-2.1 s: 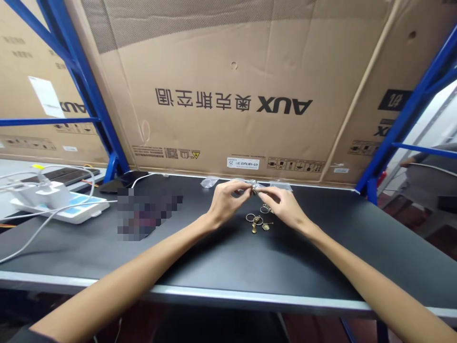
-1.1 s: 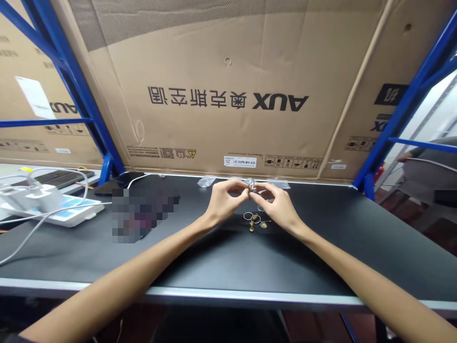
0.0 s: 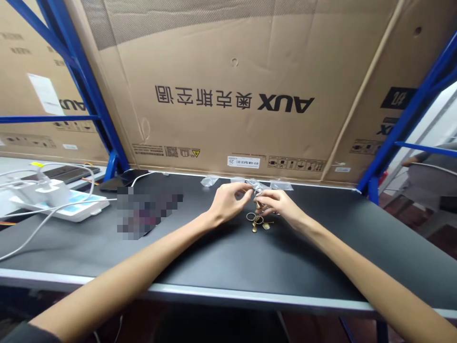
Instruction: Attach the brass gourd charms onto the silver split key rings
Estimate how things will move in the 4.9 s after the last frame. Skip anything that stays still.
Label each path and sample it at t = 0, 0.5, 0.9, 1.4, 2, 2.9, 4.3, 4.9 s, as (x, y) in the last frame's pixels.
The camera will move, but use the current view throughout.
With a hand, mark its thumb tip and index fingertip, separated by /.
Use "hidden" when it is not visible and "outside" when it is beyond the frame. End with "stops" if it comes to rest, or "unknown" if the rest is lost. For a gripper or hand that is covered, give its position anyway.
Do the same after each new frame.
silver split key ring: (256, 191) (255, 196) (242, 199) hidden hidden (240, 206) stops
silver split key ring: (258, 219) (258, 219) (258, 219) (258, 219) (256, 215) (254, 196) stops
bunch of brass gourd charms: (259, 204) (257, 209) (274, 206) (273, 209) stops
small bunch of brass gourd charms: (261, 226) (261, 226) (261, 226) (261, 226) (258, 223) (258, 202) stops
left hand: (251, 192)/(254, 195) (254, 193)/(258, 195) (242, 195)/(247, 200) (251, 213)/(254, 215) (251, 214)/(255, 217) (258, 191)/(254, 200) (259, 196)/(259, 202) (254, 200)/(256, 202)
right hand: (256, 199)/(256, 204) (253, 203)/(253, 209) (267, 199)/(268, 205) unknown

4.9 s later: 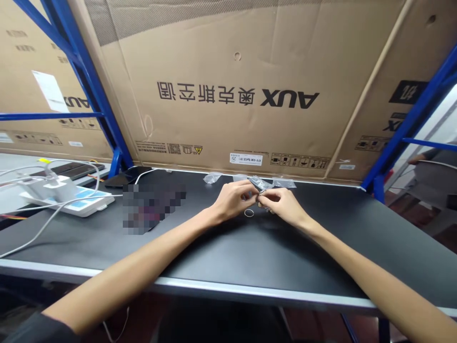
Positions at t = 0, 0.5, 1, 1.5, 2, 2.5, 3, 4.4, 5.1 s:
silver split key ring: (242, 203) (242, 203) (242, 203) (242, 203) (242, 203) (242, 203) (242, 203) (240, 204) (250, 192)
silver split key ring: (258, 195) (258, 192) (259, 194) (242, 194) (234, 207) (233, 207) (233, 207) (233, 207) hidden
small bunch of brass gourd charms: (261, 202) (262, 203) (259, 206) (261, 210) (259, 220) stops
left hand: (256, 197)/(258, 199) (256, 190)/(257, 196) (260, 193)/(262, 193) (239, 195)/(246, 198) (234, 194)/(233, 201) (229, 187)/(225, 196) (230, 189)/(223, 198) (240, 200)/(238, 202) (251, 194)/(247, 196)
right hand: (259, 198)/(260, 208) (259, 198)/(259, 205) (257, 202)/(257, 210) (260, 207)/(261, 215) (266, 198)/(268, 204) (281, 192)/(285, 202) (277, 192)/(282, 204) (269, 190)/(273, 201) (255, 199)/(252, 199)

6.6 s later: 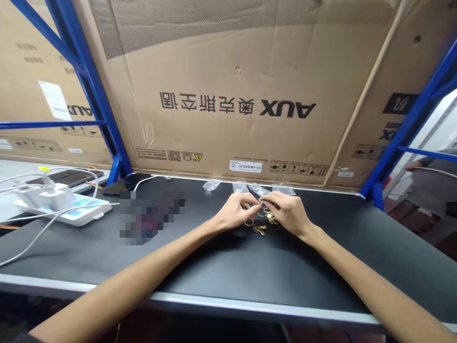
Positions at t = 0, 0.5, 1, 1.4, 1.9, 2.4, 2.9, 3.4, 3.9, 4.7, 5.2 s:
brass gourd charm: hidden hidden (267, 208) (264, 197) (260, 201) (260, 200) (260, 199) (259, 200) (258, 200) (261, 204) (261, 203)
left hand: (264, 208)/(262, 214) (257, 206)/(260, 207) (252, 207)/(256, 205) (253, 205)/(254, 205) (257, 208)/(255, 210) (259, 206)/(256, 209) (257, 204)/(254, 206) (257, 203)/(254, 206) (256, 207)/(255, 208) (256, 207)/(253, 208) (255, 211)/(255, 211)
right hand: (264, 201)/(261, 202) (266, 199)/(261, 197) (269, 207)/(265, 211) (264, 198)/(263, 199) (260, 198)/(258, 200) (259, 198)/(258, 201) (259, 200)/(257, 202) (261, 200)/(257, 200) (258, 201)/(255, 201) (262, 205)/(260, 204) (261, 202)/(261, 205)

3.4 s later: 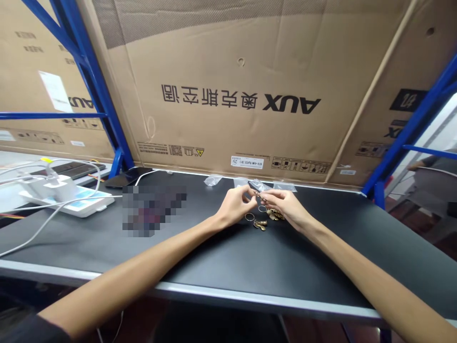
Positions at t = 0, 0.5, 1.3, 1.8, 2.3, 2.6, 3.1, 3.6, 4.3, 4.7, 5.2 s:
brass gourd charm: hidden hidden hidden hidden hidden hidden hidden hidden (282, 213) (284, 214) (279, 203)
right hand: (261, 195)/(257, 195) (259, 196)/(256, 196) (263, 200)/(260, 199) (262, 198)/(261, 201) (259, 200)/(256, 200) (260, 197)/(262, 192) (261, 200)/(257, 193) (273, 193)/(269, 195) (285, 216)/(284, 218) (286, 217)/(286, 219) (278, 202)/(283, 208)

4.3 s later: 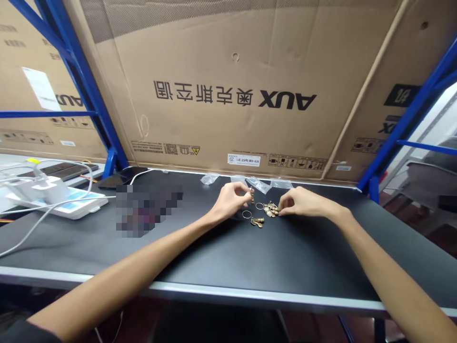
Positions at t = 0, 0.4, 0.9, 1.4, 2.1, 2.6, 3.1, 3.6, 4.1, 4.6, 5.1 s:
brass gourd charm: (279, 211) (281, 211) (276, 200) (261, 195) (257, 198) hidden hidden hidden hidden hidden hidden
brass gourd charm: hidden hidden hidden hidden hidden hidden hidden hidden (275, 206) (276, 202) (264, 197)
left hand: (252, 194)/(251, 198) (253, 197)/(252, 199) (254, 196)/(253, 198) (260, 204)/(257, 203) (255, 201)/(253, 203) (254, 195)/(251, 198) (254, 197)/(252, 199) (254, 197)/(253, 199) (254, 198)/(253, 200) (254, 198)/(253, 200) (256, 201)/(257, 204)
right hand: (282, 213)/(281, 215) (283, 214)/(283, 216) (275, 200)/(280, 206) (263, 192)/(264, 199) (259, 196)/(258, 200) (276, 207)/(275, 209) (274, 206)/(275, 209) (272, 201)/(272, 204) (278, 204)/(280, 208) (276, 200)/(278, 204) (267, 196)/(265, 199)

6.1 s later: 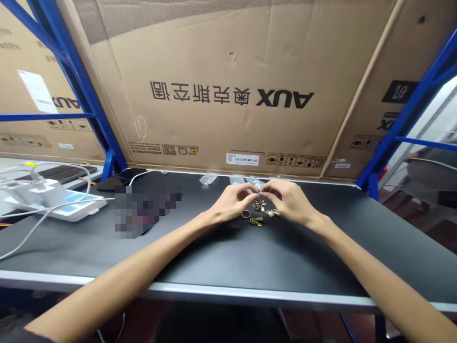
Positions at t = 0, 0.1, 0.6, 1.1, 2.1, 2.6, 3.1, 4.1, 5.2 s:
silver split key ring: (258, 193) (258, 194) (256, 192) (257, 203) (257, 203) (257, 203) (257, 203) (257, 203) hidden
silver split key ring: hidden hidden hidden hidden (233, 211) (255, 196) (258, 194) (253, 195) (256, 199)
left hand: (259, 196)/(259, 198) (258, 194)/(257, 199) (253, 191)/(256, 194) (251, 189)/(250, 199) (229, 209)/(226, 211) (254, 199)/(254, 200) (261, 197)/(260, 202) (254, 202)/(254, 199) (254, 207)/(258, 208)
right hand: (263, 192)/(261, 194) (263, 192)/(261, 194) (262, 193)/(260, 194) (261, 194)/(258, 194) (265, 194)/(265, 200) (259, 195)/(256, 199) (263, 192)/(259, 196) (269, 204)/(270, 209) (262, 193)/(259, 198)

